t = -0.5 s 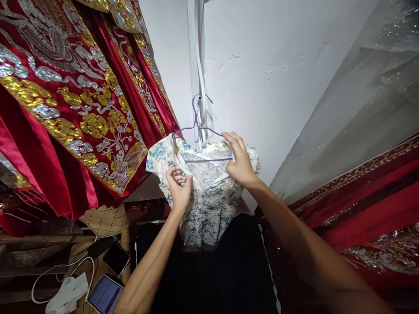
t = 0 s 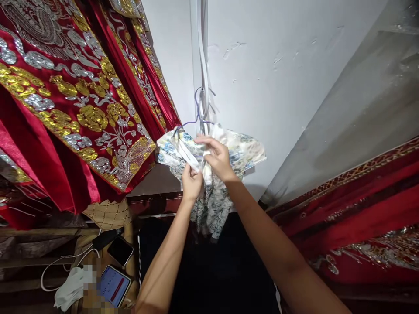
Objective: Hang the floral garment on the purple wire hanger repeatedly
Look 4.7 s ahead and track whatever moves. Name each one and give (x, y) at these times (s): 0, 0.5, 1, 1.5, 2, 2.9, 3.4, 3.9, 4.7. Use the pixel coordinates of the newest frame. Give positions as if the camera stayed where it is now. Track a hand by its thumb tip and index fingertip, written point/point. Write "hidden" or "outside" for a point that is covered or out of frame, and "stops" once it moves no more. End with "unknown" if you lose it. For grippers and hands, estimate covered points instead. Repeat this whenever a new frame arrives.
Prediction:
floral garment: (211, 174) (200, 174) (197, 177) (205, 174) (203, 172) (204, 177) (217, 191) (208, 224) (203, 187)
left hand: (203, 169)/(198, 163) (205, 195)/(200, 192) (204, 209)/(202, 201) (206, 208)/(207, 209) (205, 196)/(206, 199) (146, 164)/(148, 167) (197, 186)/(199, 187) (200, 191)/(208, 194) (168, 156)/(177, 146)
right hand: (205, 158)/(198, 146) (211, 192)/(208, 204) (205, 206)/(206, 214) (208, 200)/(206, 207) (209, 145)/(207, 150) (211, 189)/(211, 197) (229, 198)/(231, 209) unknown

